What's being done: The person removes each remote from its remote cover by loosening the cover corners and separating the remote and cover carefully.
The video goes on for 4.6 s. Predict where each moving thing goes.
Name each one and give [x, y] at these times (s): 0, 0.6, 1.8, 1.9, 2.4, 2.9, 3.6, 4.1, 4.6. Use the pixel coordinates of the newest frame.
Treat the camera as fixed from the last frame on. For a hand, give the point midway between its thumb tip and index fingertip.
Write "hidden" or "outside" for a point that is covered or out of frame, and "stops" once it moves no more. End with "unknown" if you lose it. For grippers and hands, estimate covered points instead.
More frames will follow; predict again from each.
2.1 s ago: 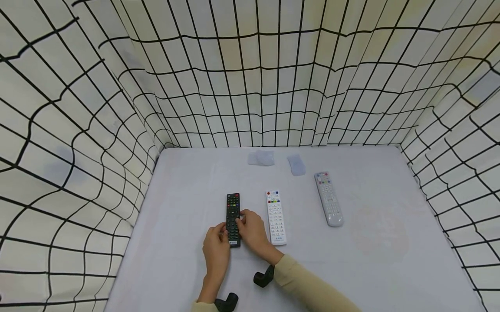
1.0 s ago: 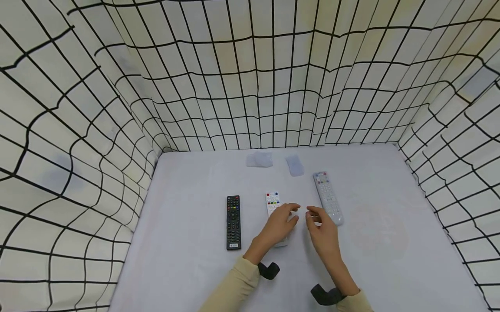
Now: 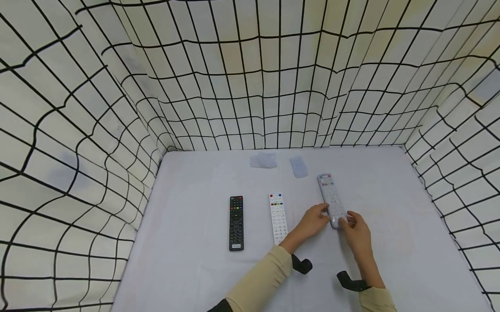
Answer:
light gray remote control: [332, 201] [333, 198] [314, 217] [313, 219] [306, 229] [300, 237] [294, 244] [293, 245] [298, 251]
translucent remote cover: [332, 201] [333, 198] [314, 217] [313, 219] [306, 229] [300, 237] [294, 244] [293, 245] [298, 251]
left hand: [318, 210] [320, 209] [302, 205] [299, 204] [288, 206] [279, 206] [270, 208] stops
right hand: [335, 215] [334, 205] [309, 203] [306, 203] [296, 209] [291, 214] [284, 218] [283, 220] [289, 224]

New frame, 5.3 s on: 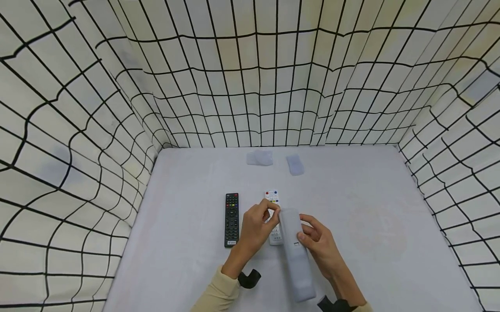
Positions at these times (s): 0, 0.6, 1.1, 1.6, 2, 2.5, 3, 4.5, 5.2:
light gray remote control: [296, 255] [297, 259] [295, 254] [293, 250] [293, 253] [295, 258] [294, 256] [285, 242] [290, 252]
translucent remote cover: [296, 255] [297, 259] [295, 254] [293, 250] [293, 253] [295, 258] [294, 256] [285, 242] [290, 252]
left hand: [269, 208] [273, 215] [272, 215] [272, 215] [274, 217] [274, 221] [276, 219] [270, 213] [276, 219]

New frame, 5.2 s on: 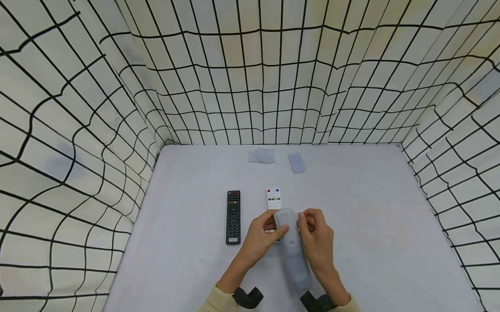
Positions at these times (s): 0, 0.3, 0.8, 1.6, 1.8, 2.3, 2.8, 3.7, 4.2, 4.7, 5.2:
light gray remote control: [292, 250] [292, 252] [289, 253] [284, 245] [283, 247] [282, 252] [283, 254] [282, 251] [283, 253] [284, 252] [289, 246]
translucent remote cover: [292, 250] [292, 252] [289, 253] [284, 245] [283, 247] [282, 252] [283, 254] [282, 251] [283, 253] [284, 252] [289, 246]
right hand: [291, 215] [291, 214] [288, 214] [278, 214] [277, 213] [280, 214] [283, 215] [284, 216] [283, 218] [286, 217] [290, 216]

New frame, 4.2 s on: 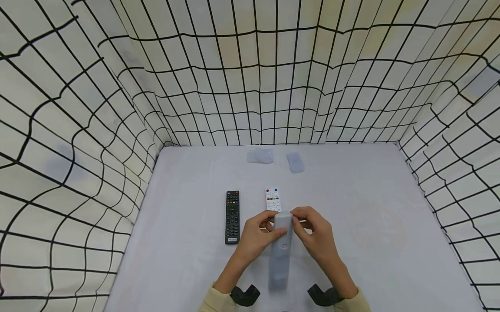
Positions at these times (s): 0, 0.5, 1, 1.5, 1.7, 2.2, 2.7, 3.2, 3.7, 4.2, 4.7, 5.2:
light gray remote control: [280, 251] [282, 251] [287, 244] [297, 227] [301, 222] [306, 219] [308, 218] [310, 218] [309, 218] [309, 217] [309, 215] [309, 210]
translucent remote cover: [280, 251] [282, 251] [287, 244] [297, 227] [301, 222] [306, 219] [308, 219] [308, 221] [307, 225] stops
left hand: [275, 221] [276, 223] [281, 223] [289, 217] [292, 211] [294, 200] [293, 199] [291, 206] [289, 210] [287, 211] [286, 212] [284, 215]
right hand: [281, 217] [284, 216] [288, 215] [295, 212] [300, 211] [308, 206] [308, 203] [307, 210] [306, 212] [305, 214] [305, 215] [305, 221]

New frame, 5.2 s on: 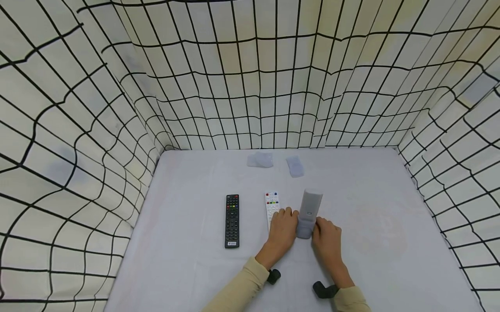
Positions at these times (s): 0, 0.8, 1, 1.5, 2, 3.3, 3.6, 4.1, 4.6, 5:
light gray remote control: [309, 213] [308, 215] [308, 215] [308, 217] [311, 211] [308, 206] [307, 207] [303, 208] [299, 206] [299, 206]
translucent remote cover: [305, 228] [305, 229] [305, 229] [304, 229] [302, 226] [298, 224] [297, 226] [295, 226] [292, 226] [290, 227]
left hand: [284, 219] [284, 220] [284, 219] [285, 218] [277, 218] [283, 234] [282, 238] [279, 240] [276, 240] [275, 241]
right hand: [305, 225] [306, 213] [303, 210] [302, 208] [309, 197] [308, 186] [306, 188] [302, 187] [298, 184] [297, 183]

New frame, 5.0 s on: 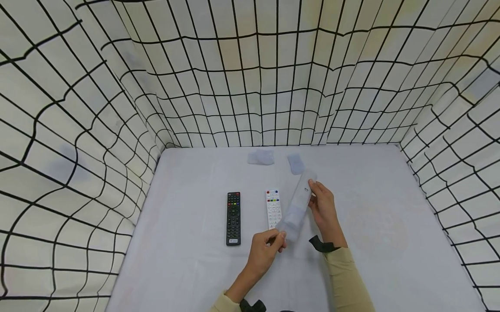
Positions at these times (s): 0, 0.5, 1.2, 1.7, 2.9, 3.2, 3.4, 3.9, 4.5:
light gray remote control: [300, 204] [302, 202] [305, 200] [307, 199] [348, 207] [353, 218] [352, 226] [349, 236] [349, 238]
translucent remote cover: [291, 224] [292, 226] [293, 228] [293, 231] [310, 208] [320, 185] [329, 173] [338, 163] [329, 171]
left hand: [276, 239] [276, 240] [277, 242] [278, 246] [294, 211] [305, 189] [315, 177] [325, 164] [317, 166]
right hand: [298, 180] [301, 179] [304, 177] [307, 176] [348, 190] [355, 201] [354, 208] [351, 217] [350, 218]

